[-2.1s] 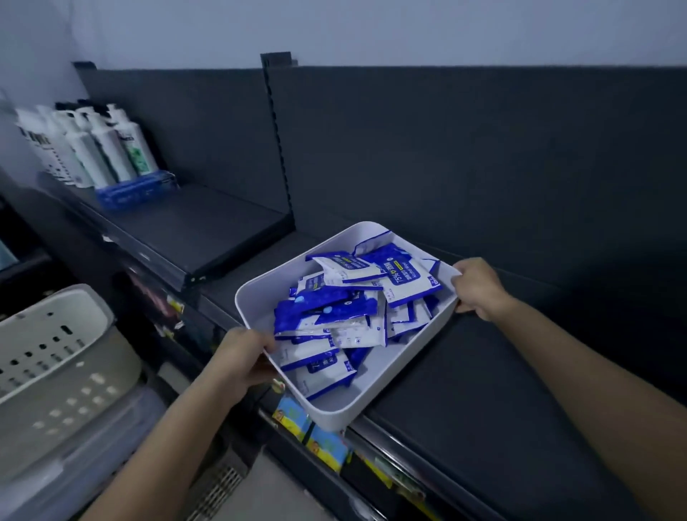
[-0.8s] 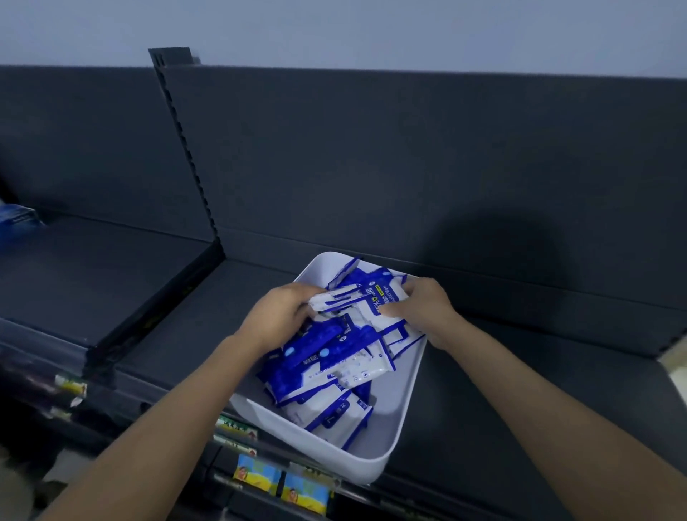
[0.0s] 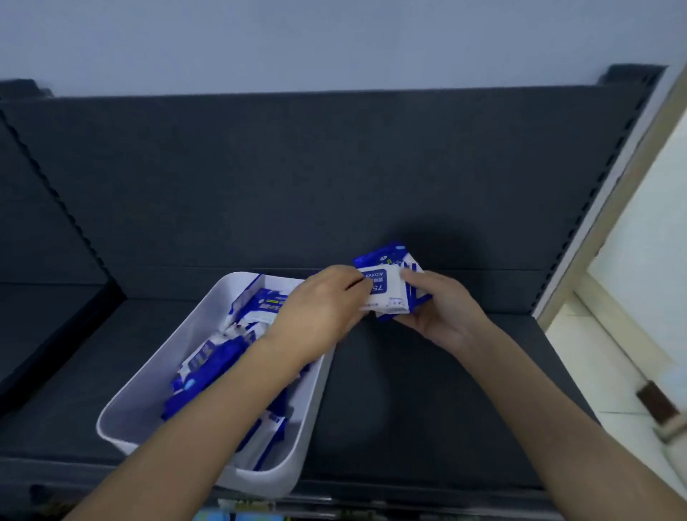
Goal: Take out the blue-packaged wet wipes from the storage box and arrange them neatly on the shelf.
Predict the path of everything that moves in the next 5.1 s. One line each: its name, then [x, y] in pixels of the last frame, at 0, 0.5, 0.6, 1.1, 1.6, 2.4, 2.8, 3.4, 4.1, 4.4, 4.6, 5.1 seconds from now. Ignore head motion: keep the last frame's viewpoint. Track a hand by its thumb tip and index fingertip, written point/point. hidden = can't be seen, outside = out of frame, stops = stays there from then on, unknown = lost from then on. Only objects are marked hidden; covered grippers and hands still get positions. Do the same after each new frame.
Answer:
blue wet wipe pack: [381, 290] [457, 343] [459, 361] [410, 354] [411, 352] [435, 388] [435, 388] [435, 388] [426, 340] [423, 322] [434, 325] [484, 303]
blue wet wipe pack: hidden hidden [437, 337] [448, 358] [473, 338] [427, 335] [390, 322] [394, 292] [419, 362] [414, 334] [426, 337] [475, 314]
blue wet wipe pack: [391, 266] [467, 301] [466, 310] [479, 318] [476, 284] [427, 273] [449, 273] [432, 320] [432, 393] [425, 345] [434, 347] [482, 329]
left hand: [364, 306]/[353, 299] [444, 356]/[416, 313] [437, 358]/[422, 345] [411, 364]/[406, 384] [384, 343]/[376, 338] [423, 350]/[402, 329] [398, 306]/[391, 304] [423, 303]/[409, 290] [414, 350]/[396, 349] [426, 345]/[406, 308] [426, 350]/[411, 317] [473, 318]/[460, 307]
right hand: [399, 271]/[387, 273] [477, 328]/[473, 314] [477, 332]/[472, 322] [487, 334]/[488, 328] [491, 301]/[492, 288] [446, 286]/[440, 283] [467, 286]/[472, 271] [424, 290]/[435, 254] [442, 388]/[438, 372] [440, 339]/[432, 318] [458, 347]/[462, 307] [504, 316]/[516, 308]

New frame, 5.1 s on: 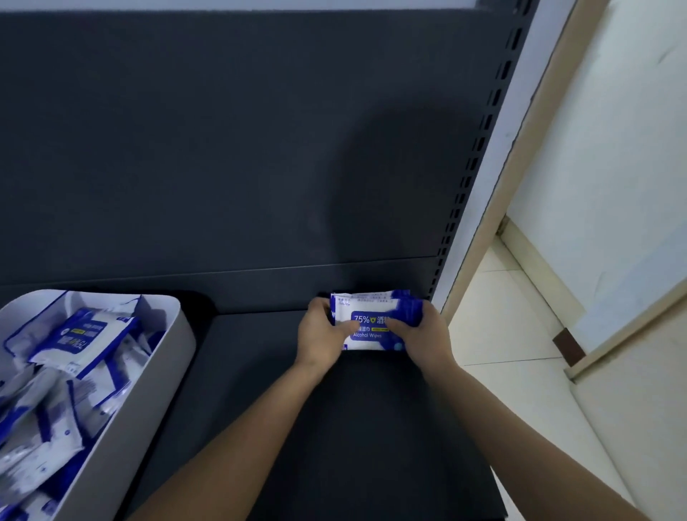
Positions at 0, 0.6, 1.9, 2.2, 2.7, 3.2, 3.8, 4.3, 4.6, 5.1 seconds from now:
blue wet wipe pack: [374, 297] [381, 300] [386, 304] [394, 302] stops
blue wet wipe pack: [374, 304] [383, 322] [389, 326] [405, 322] stops
blue wet wipe pack: [375, 324] [390, 360] [395, 363] [412, 356] stops
bunch of blue wet wipe packs: hidden hidden hidden hidden outside outside outside [57, 325] [78, 321] [205, 324]
left hand: [353, 321]/[339, 308] [368, 330]/[366, 316] [365, 345]/[361, 321] [259, 339]/[253, 305] outside outside outside outside/[3, 444] outside [111, 337]/[76, 327]
right hand: [387, 315]/[403, 304] [396, 326]/[406, 310] [401, 340]/[412, 300] [291, 330]/[291, 308] [109, 340]/[113, 324] outside/[15, 420] outside/[23, 373] [71, 327]/[73, 313] [92, 322]/[95, 295] [249, 325]/[247, 291]

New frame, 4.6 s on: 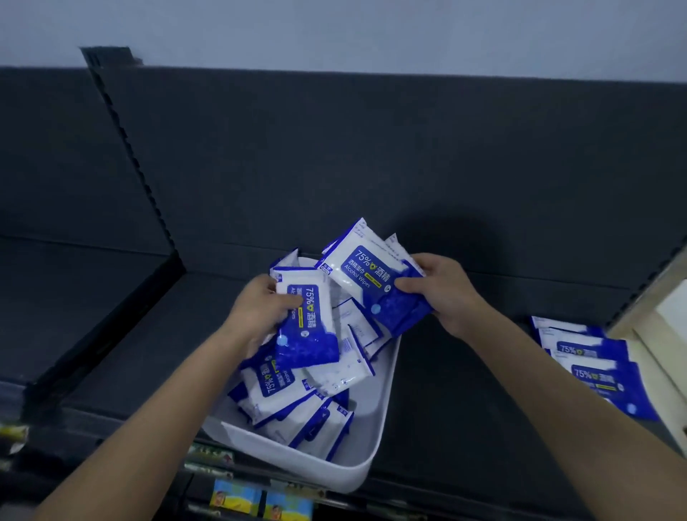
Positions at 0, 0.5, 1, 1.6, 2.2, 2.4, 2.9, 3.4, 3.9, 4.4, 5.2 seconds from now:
bunch of blue wet wipe packs: [370, 279] [479, 299] [509, 380] [505, 388] [495, 375] [498, 364] [501, 378] [498, 384] [565, 375] [641, 422] [631, 432]
left hand: [303, 301]/[292, 292] [422, 291]/[403, 279] [458, 375]/[452, 364] [473, 396]/[459, 377] [461, 387]/[451, 369] [451, 375]/[453, 367] [473, 372]/[456, 365] [476, 350]/[460, 357] [560, 370]/[523, 344] [629, 428]/[617, 371] [624, 425]/[599, 379]
right hand: [393, 280]/[393, 263] [519, 305]/[511, 280] [543, 384]/[536, 363] [531, 360]/[549, 370] [527, 340]/[534, 342] [532, 330]/[548, 339] [543, 333]/[532, 333] [512, 348]/[503, 354] [584, 370]/[591, 343] [650, 424]/[666, 392] [633, 418]/[651, 385]

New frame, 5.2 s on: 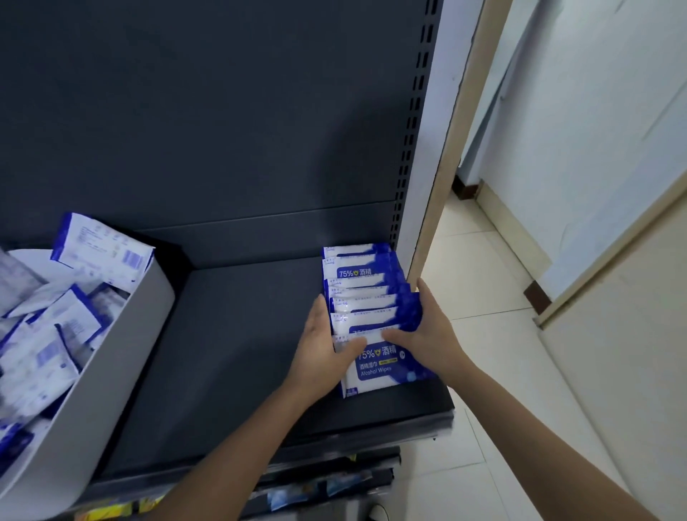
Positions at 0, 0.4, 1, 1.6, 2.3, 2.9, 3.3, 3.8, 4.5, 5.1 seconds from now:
bunch of blue wet wipe packs: [376, 339] [374, 350] [374, 356] [375, 357] [388, 351] [390, 350] [381, 336] stops
left hand: [364, 336]/[349, 299] [379, 358]/[339, 293] [383, 370]/[336, 303] [371, 368]/[348, 307] [357, 338]/[347, 300] [361, 316]/[358, 290] [274, 294]/[273, 274] [17, 348]/[2, 325] outside outside
right hand: [376, 327]/[397, 290] [375, 321]/[389, 298] [377, 361]/[398, 319] [370, 343]/[393, 303] [389, 309]/[405, 280] [381, 289]/[391, 273] [308, 282]/[309, 264] [89, 297]/[89, 286] [23, 333]/[29, 318] outside

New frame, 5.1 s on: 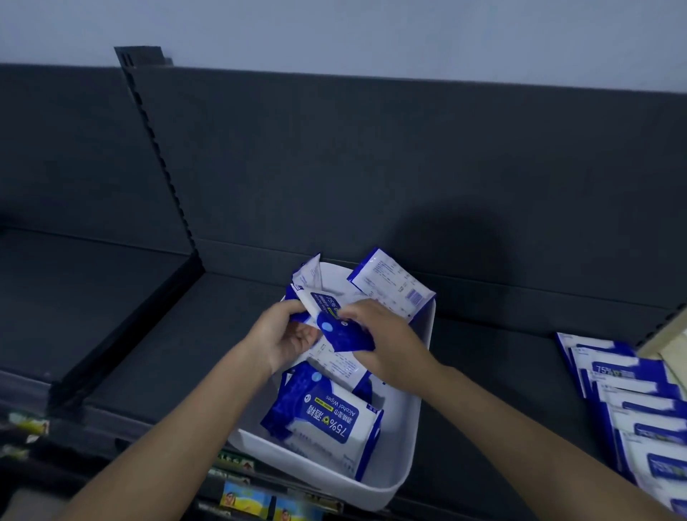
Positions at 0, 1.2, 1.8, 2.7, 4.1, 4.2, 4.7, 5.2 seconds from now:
bunch of blue wet wipe packs: [327, 317] [205, 302] [178, 286] [406, 327] [464, 372] stops
bunch of blue wet wipe packs: hidden [270, 328] [276, 304] [475, 312] [527, 374] [532, 373] [522, 353] [467, 322]
left hand: [311, 306]/[317, 306] [222, 296]/[217, 288] [199, 274]/[197, 274] [405, 315]/[404, 299] [464, 348]/[448, 297] [468, 342]/[457, 303] [443, 329]/[437, 317] [464, 329]/[451, 307]
right hand: [350, 348]/[337, 315] [295, 337]/[273, 278] [283, 289]/[285, 288] [497, 312]/[493, 312] [526, 360]/[516, 347] [531, 357]/[522, 344] [531, 332]/[528, 333] [496, 329]/[490, 338]

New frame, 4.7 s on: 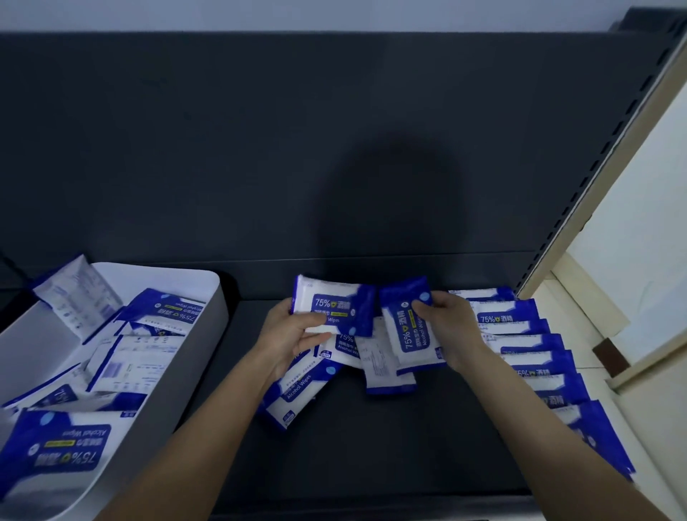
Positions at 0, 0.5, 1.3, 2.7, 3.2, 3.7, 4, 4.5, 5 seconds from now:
bunch of blue wet wipe packs: [301, 385] [301, 385] [301, 385] [280, 363] [302, 384] [293, 391] [292, 389] [293, 373] [293, 373]
bunch of blue wet wipe packs: [403, 325] [346, 306] [387, 325] [390, 351] [411, 351] [378, 382] [384, 376] [388, 346] [393, 342]
left hand: [327, 316]/[323, 304] [343, 314]/[331, 292] [333, 316]/[328, 318] [268, 340]/[249, 320] [359, 316]/[366, 318] [334, 350]/[347, 326] [320, 350]/[320, 334] [388, 381]/[349, 302] [387, 368]/[366, 312]
right hand: [412, 301]/[409, 302] [381, 304]/[376, 315] [425, 308]/[423, 304] [396, 367]/[386, 338] [412, 366]/[408, 328] [393, 390]/[376, 356] [391, 389]/[380, 355] [401, 369]/[395, 318] [406, 368]/[403, 288]

